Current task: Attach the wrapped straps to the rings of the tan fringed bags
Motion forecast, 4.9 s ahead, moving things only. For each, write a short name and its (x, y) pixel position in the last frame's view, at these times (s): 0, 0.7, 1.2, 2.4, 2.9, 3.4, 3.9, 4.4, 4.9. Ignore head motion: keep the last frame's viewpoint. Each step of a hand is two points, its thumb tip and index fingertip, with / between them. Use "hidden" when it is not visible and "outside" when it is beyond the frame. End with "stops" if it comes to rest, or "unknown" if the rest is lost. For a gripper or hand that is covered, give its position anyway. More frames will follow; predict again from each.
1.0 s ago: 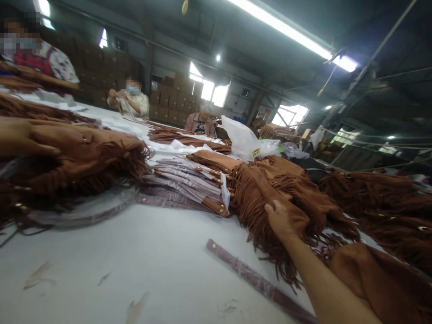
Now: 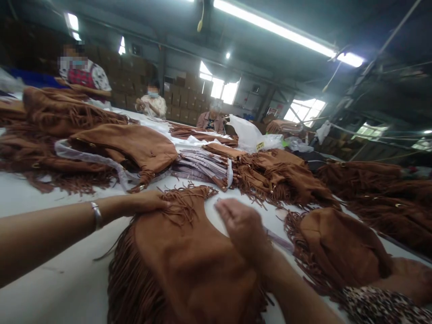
tan fringed suede bag: (186, 257) (181, 241) (180, 230) (180, 230) (180, 230) (172, 242) (171, 245) (173, 251) (180, 252)
plastic-wrapped brown strap: (278, 239) (241, 203) (232, 202) (227, 213) (247, 232) (237, 243) (264, 244) (241, 232) (235, 234)
left hand: (175, 210)/(172, 211) (204, 180)/(203, 182) (222, 188)/(218, 196) (223, 189)/(225, 202) (244, 206)/(243, 211) (211, 186)/(207, 185) (214, 185)/(211, 188) (218, 202)/(215, 199) (212, 216)/(212, 201)
right hand: (230, 202)/(231, 194) (236, 198)/(234, 203) (232, 206)/(232, 210) (225, 215)/(229, 227) (216, 195)/(213, 198) (212, 215)/(215, 222) (218, 212)/(216, 216) (226, 196)/(221, 204) (219, 200)/(218, 209)

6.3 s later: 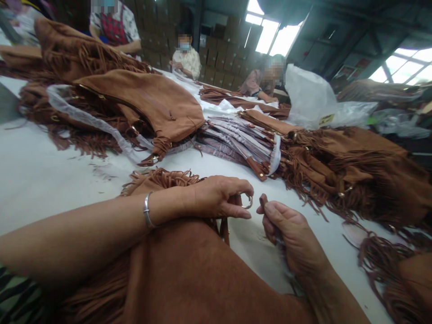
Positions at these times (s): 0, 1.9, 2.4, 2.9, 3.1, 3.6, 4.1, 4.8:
tan fringed suede bag: (186, 270) hidden (184, 272) (183, 282) stops
plastic-wrapped brown strap: (290, 270) (307, 295) (288, 277) (288, 263) (293, 273) (293, 281) (295, 286) (301, 272)
right hand: (264, 201)/(259, 213) (269, 207)/(261, 220) (259, 200)/(254, 213) (258, 201)/(254, 211) (254, 205)/(253, 216) (255, 204)/(253, 217) (254, 208)/(255, 223) (255, 208)/(260, 228)

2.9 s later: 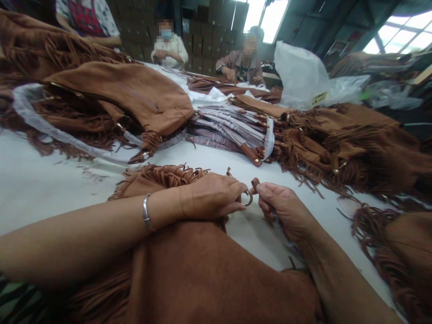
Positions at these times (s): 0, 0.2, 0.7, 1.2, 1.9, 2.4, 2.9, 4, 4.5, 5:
tan fringed suede bag: (189, 268) (188, 269) (186, 268) (185, 269) (188, 270) (188, 271) (191, 270) (177, 251) (176, 244) (193, 236)
plastic-wrapped brown strap: (287, 238) (292, 248) (292, 254) (294, 259) (300, 246) (331, 245) (306, 250) (313, 235) (317, 235) (316, 211)
left hand: (243, 206)/(241, 192) (240, 209)/(238, 195) (241, 207)/(238, 194) (241, 210)/(235, 197) (242, 217)/(236, 202) (241, 222)/(237, 206) (239, 225)/(243, 212) (250, 177)/(252, 170) (272, 179)/(287, 169) (374, 287)/(370, 275)
right hand: (254, 184)/(252, 195) (251, 188)/(251, 199) (251, 187)/(251, 200) (250, 191)/(253, 206) (252, 191)/(258, 210) (253, 200)/(262, 219) (256, 215)/(258, 230) (327, 198)/(316, 203) (314, 224)/(308, 235) (330, 218)/(312, 210)

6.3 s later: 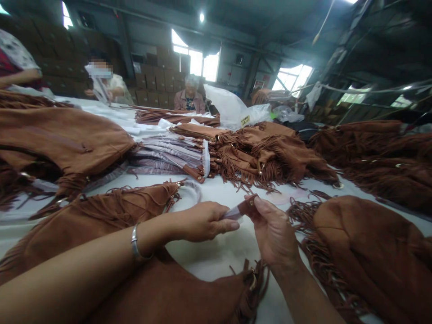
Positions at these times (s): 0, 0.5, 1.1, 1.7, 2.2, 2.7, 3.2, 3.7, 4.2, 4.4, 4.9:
tan fringed suede bag: (138, 274) (138, 274) (114, 295) (117, 302) (133, 265) (124, 277) (126, 294) (119, 297) (129, 299) (127, 303) (129, 305)
plastic-wrapped brown strap: (201, 198) (199, 199) (227, 209) (231, 215) (211, 213) (201, 204) (199, 201) (213, 218) stops
left hand: (242, 227)/(224, 230) (235, 215)/(213, 237) (255, 272)/(244, 265) (265, 288)/(244, 261) (229, 245)/(226, 240) (214, 225)/(218, 237) (213, 233)/(220, 216) (232, 270)/(236, 270) (204, 247)/(221, 248) (204, 250)/(221, 253) (204, 242)/(223, 253)
right hand: (255, 198)/(252, 199) (255, 204)/(236, 191) (271, 190)/(269, 201) (268, 200)/(264, 212) (239, 215)/(237, 232) (213, 234)/(213, 231) (219, 237)/(223, 233) (232, 240)/(233, 233) (229, 236)/(229, 230) (227, 236)/(225, 232) (215, 242)/(220, 246)

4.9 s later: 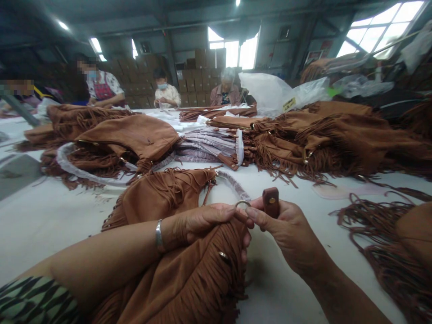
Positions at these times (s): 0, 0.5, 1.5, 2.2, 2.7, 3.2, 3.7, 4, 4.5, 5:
plastic-wrapped brown strap: (242, 193) (243, 192) (244, 195) (245, 196) (256, 192) (249, 194) (253, 196) (260, 197) (262, 198) (265, 199)
left hand: (234, 209)/(252, 226) (245, 199)/(253, 232) (241, 216)/(249, 224) (245, 205)/(252, 239) (257, 222)/(254, 241) (244, 216)/(257, 228) (241, 210)/(256, 222) (245, 216)/(254, 233) (245, 221)/(252, 237) (245, 221)/(251, 238)
right hand: (244, 211)/(249, 218) (247, 213)/(253, 222) (258, 220)/(257, 217) (251, 219)/(254, 224) (261, 223)/(267, 229) (265, 218)/(268, 215) (278, 204)/(275, 218) (263, 224)/(263, 234) unknown

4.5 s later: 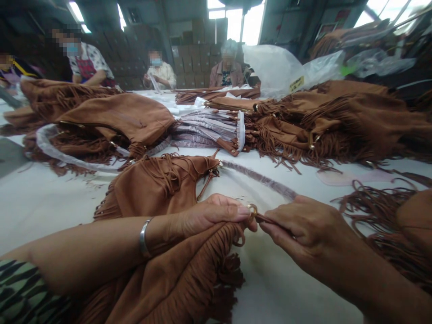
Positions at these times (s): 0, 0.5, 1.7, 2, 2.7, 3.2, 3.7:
tan fringed suede bag: (169, 252) (168, 254) (157, 248) (158, 248) (164, 228) (157, 248) (158, 249)
plastic-wrapped brown strap: (268, 185) (270, 186) (266, 179) (262, 179) (258, 176) (256, 182) (256, 187)
left hand: (248, 210)/(255, 226) (248, 210)/(254, 227) (239, 224)/(245, 234) (229, 219)/(240, 231) (225, 209)/(236, 225) (222, 215)/(228, 234) (223, 218)/(227, 239)

